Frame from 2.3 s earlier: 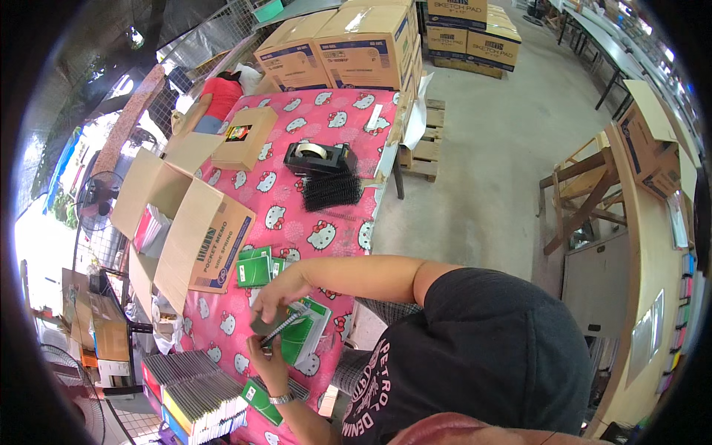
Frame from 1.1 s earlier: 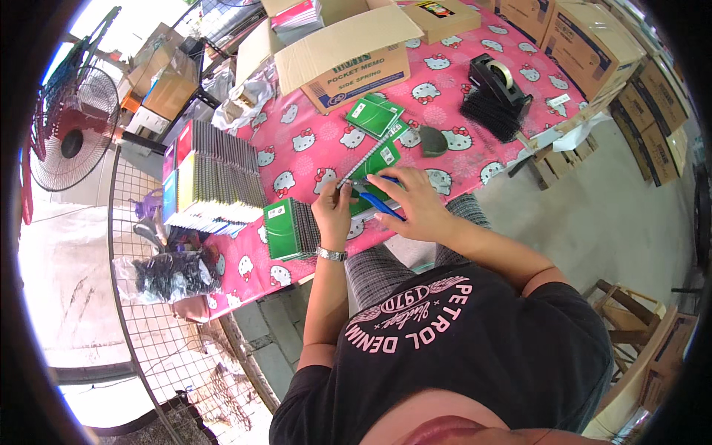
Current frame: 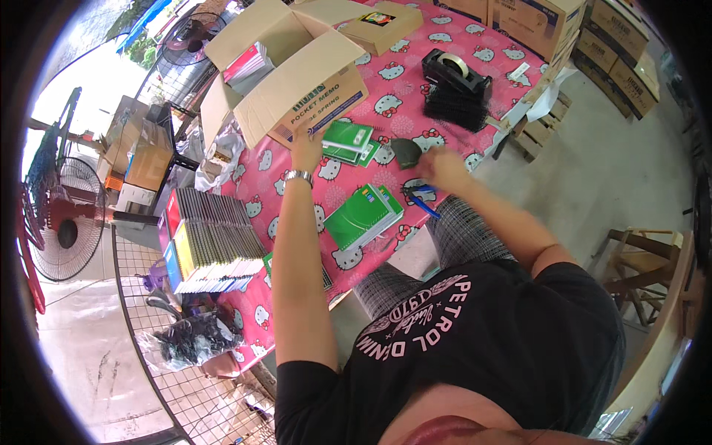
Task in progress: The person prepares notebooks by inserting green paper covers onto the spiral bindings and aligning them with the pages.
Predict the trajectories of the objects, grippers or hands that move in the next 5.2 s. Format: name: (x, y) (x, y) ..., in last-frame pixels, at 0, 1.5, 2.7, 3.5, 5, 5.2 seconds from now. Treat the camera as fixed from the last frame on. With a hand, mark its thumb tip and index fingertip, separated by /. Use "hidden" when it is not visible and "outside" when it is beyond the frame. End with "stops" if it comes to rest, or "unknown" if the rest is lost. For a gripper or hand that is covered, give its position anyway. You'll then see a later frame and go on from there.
blue-handled pliers: (419, 198) (419, 198) (419, 198) (419, 198) (368, 219) (364, 220)
dark green rubber pad: (405, 152) (405, 152) (385, 178) (374, 178) (425, 147) (425, 147)
green pocket notebook: (357, 217) (355, 208) (368, 203) (364, 206) (366, 180) (365, 180)
left hand: (316, 128)/(310, 119) (374, 205)/(364, 198) (381, 205)/(365, 197) (360, 207)/(349, 194) (344, 202)/(340, 194) (342, 210)/(336, 198)
right hand: (421, 174)/(426, 159) (391, 190)/(375, 191) (396, 187)/(374, 184) (387, 188)/(363, 184) (379, 226)/(366, 197) (371, 226)/(356, 202)

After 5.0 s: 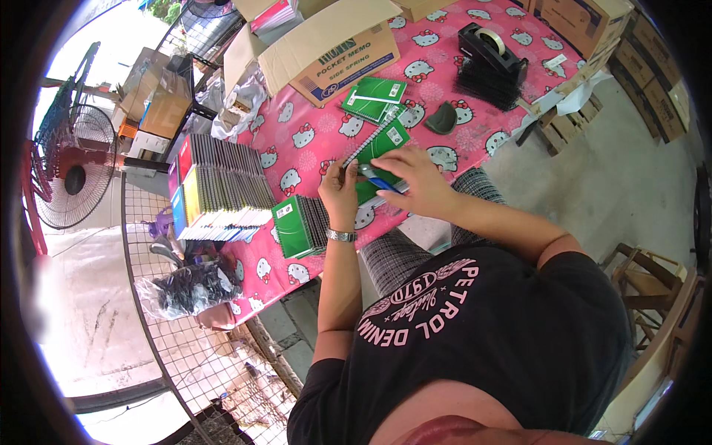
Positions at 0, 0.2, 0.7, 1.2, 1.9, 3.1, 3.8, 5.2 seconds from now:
blue-handled pliers: (378, 180) (374, 181) (440, 138) (462, 143) stops
dark green rubber pad: (441, 119) (441, 119) (441, 119) (441, 119) (441, 119) (441, 119) (441, 119) (415, 134)
green pocket notebook: (378, 145) (377, 144) (353, 83) (369, 100) stops
green pocket notebook: hidden hidden (384, 173) (384, 173) (378, 166) (371, 165) (370, 162) (382, 168)
black spiral coil: hidden hidden hidden hidden (402, 143) hidden (406, 153) (410, 156)
left hand: (353, 165)/(350, 156) (350, 173)/(345, 160) (333, 98)/(334, 97) (388, 151)/(379, 137) (367, 163)/(372, 151) (372, 168)/(372, 153) (395, 159)/(383, 150) (391, 167)/(377, 158)
right hand: (388, 192)/(377, 160) (379, 192)/(366, 165) (421, 159)/(422, 139) (487, 86)/(486, 81) (403, 148)/(390, 138) (412, 147)/(412, 131) (403, 153)/(391, 145) (408, 132)/(403, 140)

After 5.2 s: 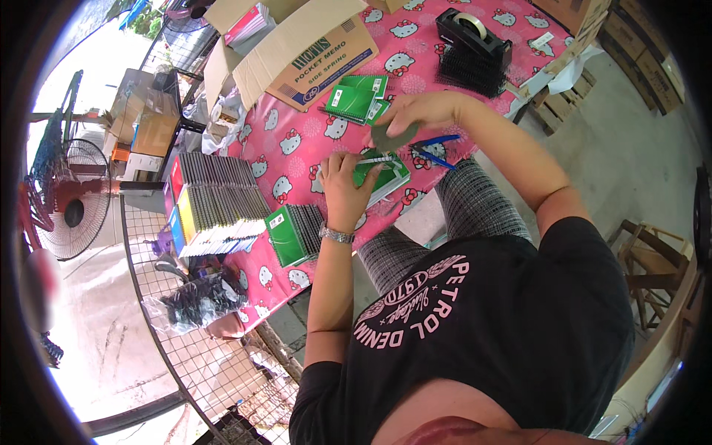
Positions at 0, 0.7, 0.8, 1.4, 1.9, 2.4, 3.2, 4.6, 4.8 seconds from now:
blue-handled pliers: (432, 149) (432, 149) (432, 149) (432, 149) (432, 149) (432, 149) (433, 144) (390, 69) (375, 82)
dark green rubber pad: (392, 136) (364, 139) (360, 139) (418, 120) (414, 114) stops
green pocket notebook: (366, 170) (362, 167) (362, 168) (376, 152) (363, 163) (369, 155) (366, 149) (348, 100) (350, 104)
black spiral coil: (392, 157) (380, 152) (379, 153) (368, 142) (348, 160) (352, 151) (358, 137) (352, 87) (353, 92)
left hand: (376, 168)/(360, 160) (352, 168)/(340, 157) (353, 170)/(341, 157) (355, 159)/(343, 149) (349, 166)/(334, 154) (350, 168)/(330, 160) (340, 168)/(337, 168) (354, 114)/(340, 96) (355, 112)/(345, 102)
right hand: (386, 133)/(383, 141) (365, 152)/(359, 151) (358, 147)/(349, 150) (388, 124)/(380, 106) (355, 159)/(351, 146) (358, 169)/(359, 155) (427, 162)/(425, 132) (377, 64)/(376, 68) (362, 89)/(362, 91)

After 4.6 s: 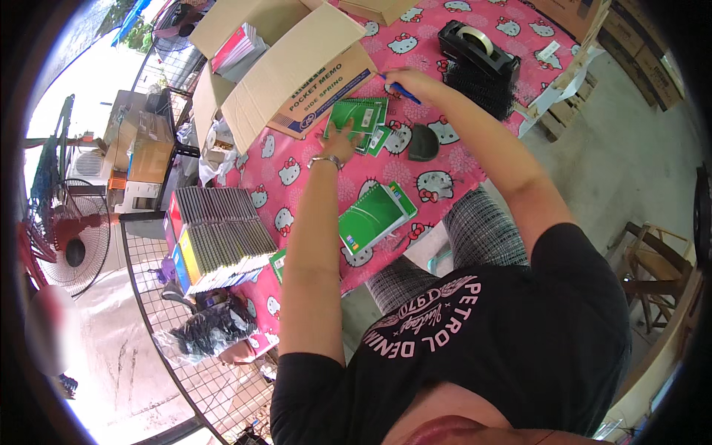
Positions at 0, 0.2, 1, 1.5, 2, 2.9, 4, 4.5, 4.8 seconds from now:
blue-handled pliers: (400, 89) (383, 97) (494, 215) stops
left hand: (361, 132)/(345, 112) (361, 129)/(350, 117) (371, 193)/(370, 183) (363, 184)/(365, 181) (352, 183)/(356, 181) (386, 229)/(385, 211) (379, 199)/(374, 186) (385, 204)/(382, 190) (385, 205)/(382, 191)
right hand: (386, 81)/(384, 83) (368, 106)/(368, 108) (420, 206)/(408, 184) (405, 204)/(392, 186) (400, 206)/(380, 171) (395, 157)/(403, 133) (397, 190)/(390, 165) (416, 185)/(399, 180) (413, 196)/(397, 190)

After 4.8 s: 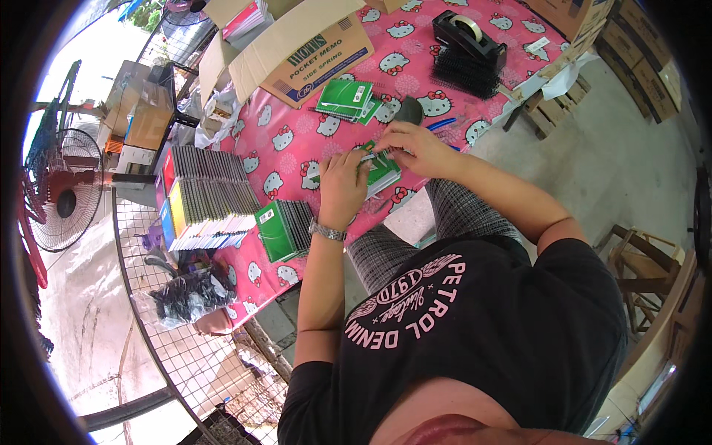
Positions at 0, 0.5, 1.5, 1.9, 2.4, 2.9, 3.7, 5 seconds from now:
blue-handled pliers: (441, 127) (441, 127) (441, 127) (441, 127) (441, 127) (441, 127) (340, 199) (427, 151)
dark green rubber pad: (408, 111) (408, 111) (374, 149) (364, 151) (349, 150) (413, 110) stops
green pocket notebook: (352, 166) (340, 178) (359, 171) (357, 174) (361, 167) (358, 151) (365, 147) (276, 186)
black spiral coil: (384, 152) (366, 166) (376, 163) (371, 165) (360, 162) (353, 137) (353, 138) (275, 167)
left hand: (366, 166)/(364, 154) (356, 179)/(351, 169) (374, 173)/(359, 162) (367, 174)/(353, 164) (345, 173)/(336, 165) (330, 167)/(326, 163) (339, 169)/(335, 162) (248, 154)/(251, 153)
right hand: (392, 157)/(378, 150) (363, 167)/(358, 156) (376, 155)/(368, 149) (367, 156)/(363, 152) (347, 155)/(345, 157) (414, 129)/(423, 98) (369, 200)/(355, 164) (425, 127)/(424, 114)

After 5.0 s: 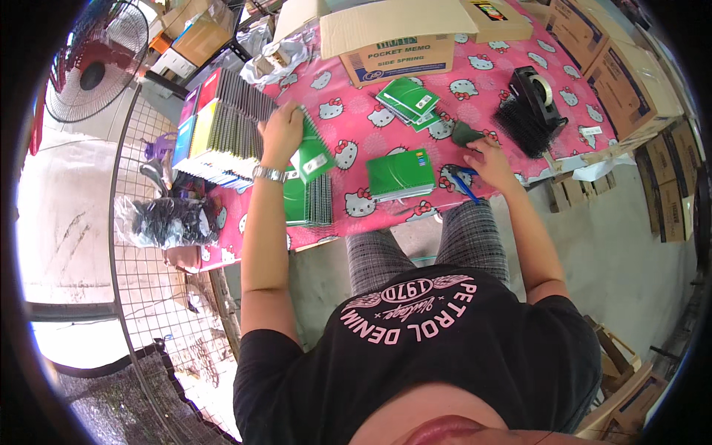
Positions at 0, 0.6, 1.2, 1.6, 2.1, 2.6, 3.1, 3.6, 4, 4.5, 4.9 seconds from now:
dark green rubber pad: (465, 133) (465, 133) (465, 133) (465, 133) (465, 133) (465, 133) (460, 129) (429, 160) (427, 161) (426, 148) (414, 144)
green pocket notebook: (309, 151) (394, 96) (407, 98) stops
green pocket notebook: (399, 174) (399, 174) (396, 171) (398, 171) (392, 161) (393, 162) (394, 163) (400, 172) stops
black spiral coil: hidden hidden hidden (478, 127) (431, 153) (438, 157) (433, 166) (429, 175) (428, 173) (426, 169) (416, 161)
left hand: (298, 109)/(299, 110) (381, 105)/(386, 104) (404, 201)/(408, 184) (396, 195)/(408, 181) (401, 157)/(400, 145) (421, 168)/(421, 151) (418, 174)/(417, 161) (418, 182)/(409, 163) (420, 182)/(410, 161) (406, 173)/(402, 156) (397, 166)/(389, 151)
right hand: (467, 158)/(470, 146) (495, 136)/(498, 130) (496, 124)/(497, 111) (478, 135)/(472, 124) (435, 154)/(425, 140) (434, 167)/(431, 147) (449, 133)/(467, 121) (441, 173)/(425, 160) (440, 171)/(423, 160) (436, 149)/(418, 144) (418, 145)/(407, 143)

